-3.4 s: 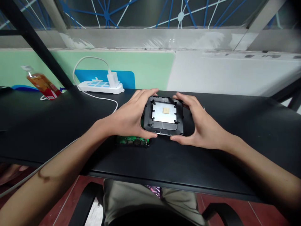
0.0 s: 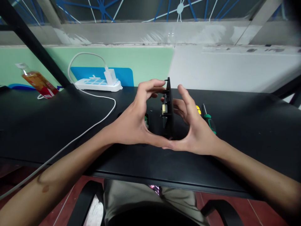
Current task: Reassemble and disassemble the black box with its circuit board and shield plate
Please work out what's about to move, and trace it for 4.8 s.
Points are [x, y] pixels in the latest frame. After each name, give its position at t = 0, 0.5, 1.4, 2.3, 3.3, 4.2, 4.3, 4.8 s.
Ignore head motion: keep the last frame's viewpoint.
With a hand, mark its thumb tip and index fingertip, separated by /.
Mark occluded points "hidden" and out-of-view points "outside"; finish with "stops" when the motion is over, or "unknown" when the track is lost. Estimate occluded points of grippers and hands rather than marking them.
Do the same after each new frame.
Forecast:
black box cover with shield plate and label: [168, 110] [167, 109] [162, 117] [156, 126] [157, 129] stops
black box base with green circuit board: [146, 122] [133, 131] [156, 143] [156, 143] hidden hidden hidden hidden
left hand: [173, 150]/[171, 82] [125, 147]/[134, 111] [152, 145]/[157, 85] [146, 147]/[152, 107] [148, 149]/[151, 108] [147, 148]/[150, 109] [148, 147]/[149, 109] [147, 147]/[150, 111]
right hand: [163, 152]/[179, 83] [167, 143]/[185, 82] [168, 146]/[182, 83] [163, 150]/[168, 92] [165, 152]/[168, 97] [165, 153]/[165, 100] [165, 149]/[165, 101] [164, 151]/[163, 105]

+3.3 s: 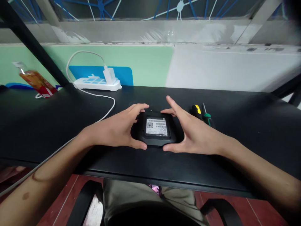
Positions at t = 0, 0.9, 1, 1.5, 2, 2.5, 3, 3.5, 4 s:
black box cover with shield plate and label: [157, 128] [157, 128] [156, 128] [157, 129] [156, 129] [155, 134] [154, 135] [154, 134] [149, 147]
yellow and black screwdriver: [198, 112] [198, 112] [198, 112] [198, 112] [198, 112] [200, 118] [200, 117] [202, 108] [194, 97]
left hand: [148, 148]/[151, 107] [147, 148]/[150, 108] [148, 147]/[149, 108] [147, 146]/[150, 111] [148, 149]/[153, 114] [144, 156]/[153, 118] [144, 158]/[153, 119] [144, 158]/[154, 119] [130, 172]/[149, 128]
right hand: [165, 152]/[168, 96] [165, 152]/[165, 99] [165, 149]/[165, 100] [164, 150]/[162, 104] [167, 144]/[163, 106] [188, 108]/[194, 103] [188, 108]/[195, 106] [197, 91]/[195, 87] [191, 97]/[217, 84]

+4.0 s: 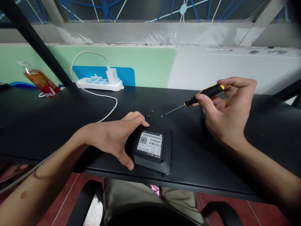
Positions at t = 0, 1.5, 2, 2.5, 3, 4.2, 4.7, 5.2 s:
black box cover with shield plate and label: [151, 147] [154, 137] stops
yellow and black screwdriver: [198, 99] [202, 98] [198, 100] [202, 98] [202, 97] [201, 104] [193, 110] [192, 109]
small silver screw: [162, 116] [167, 124] [166, 124] hidden hidden hidden hidden hidden
small silver screw: [152, 111] [152, 111] [152, 111] [152, 111] [152, 111] [167, 136] [167, 144] [166, 143]
left hand: [132, 171]/[151, 129] [143, 159]/[153, 121] [143, 160]/[153, 121] [143, 160]/[153, 121] [143, 160]/[153, 121] stops
right hand: [194, 99]/[221, 86] [208, 95]/[220, 76] [202, 95]/[214, 80] [202, 98]/[220, 76] [203, 99]/[223, 82] [208, 97]/[219, 78] [197, 101]/[203, 86] [196, 102]/[203, 86]

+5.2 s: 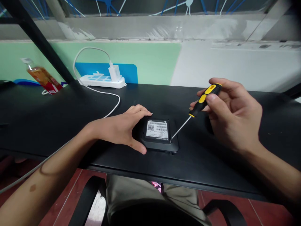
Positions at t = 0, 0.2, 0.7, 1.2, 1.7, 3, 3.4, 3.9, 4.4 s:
black box cover with shield plate and label: [158, 132] [158, 132] [158, 132] [159, 139] [159, 139] [167, 135] stops
yellow and black screwdriver: [199, 106] [205, 106] [217, 97] [185, 102] [184, 105] [192, 107] [190, 109] [191, 110] [193, 111]
small silver screw: hidden hidden hidden hidden [152, 113] [154, 133] [153, 134] stops
left hand: [146, 155]/[154, 117] [146, 154]/[155, 118] [146, 154]/[156, 118] [153, 143]/[154, 117] [149, 147]/[149, 117] [149, 156]/[151, 124] [149, 157]/[152, 125] [153, 142]/[152, 124] [150, 159]/[152, 124]
right hand: [203, 98]/[210, 81] [209, 102]/[219, 80] [226, 94]/[247, 78] [184, 109]/[206, 100] [182, 110]/[202, 98] [200, 101]/[210, 86] [197, 105]/[210, 88] [195, 109]/[211, 91] [196, 111]/[214, 90]

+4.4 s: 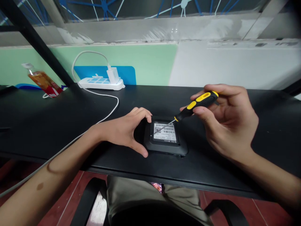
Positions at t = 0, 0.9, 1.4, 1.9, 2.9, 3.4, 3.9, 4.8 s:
yellow and black screwdriver: [188, 110] [210, 93] [212, 93] [211, 91] [209, 92] [212, 93] stops
left hand: [148, 160]/[149, 125] [148, 157]/[149, 125] [152, 156]/[153, 124] stops
right hand: [191, 111]/[206, 90] [215, 92]/[234, 63] [215, 88]/[236, 59] [213, 87]/[231, 60] [212, 85]/[226, 69] [229, 84]/[236, 57] [229, 85]/[241, 56] [207, 94]/[245, 57]

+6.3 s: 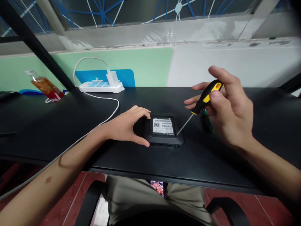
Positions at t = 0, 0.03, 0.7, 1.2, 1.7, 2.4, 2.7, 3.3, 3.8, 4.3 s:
black box cover with shield plate and label: [163, 128] [163, 128] [163, 128] [169, 130] [169, 129] [169, 130] [169, 129] [169, 130] [168, 131] [166, 131]
yellow and black screwdriver: [201, 104] [201, 103] [201, 104] [194, 101] [184, 105] [187, 108] [184, 106] [188, 104] [198, 98] [202, 94]
left hand: [149, 148]/[150, 121] [149, 148]/[150, 121] [150, 148]/[150, 122] [156, 150]/[154, 123] [156, 151]/[155, 123] [156, 151]/[155, 123] [156, 151]/[155, 123] [156, 151]/[155, 123] [154, 152]/[154, 123] [153, 152]/[153, 124]
right hand: [206, 96]/[211, 68] [208, 95]/[212, 66] [196, 99]/[211, 71] [194, 98]/[210, 76] [190, 103]/[198, 79] [190, 104]/[198, 78] [185, 109]/[202, 78] [181, 110]/[209, 74] [188, 102]/[214, 70] [197, 96]/[221, 65]

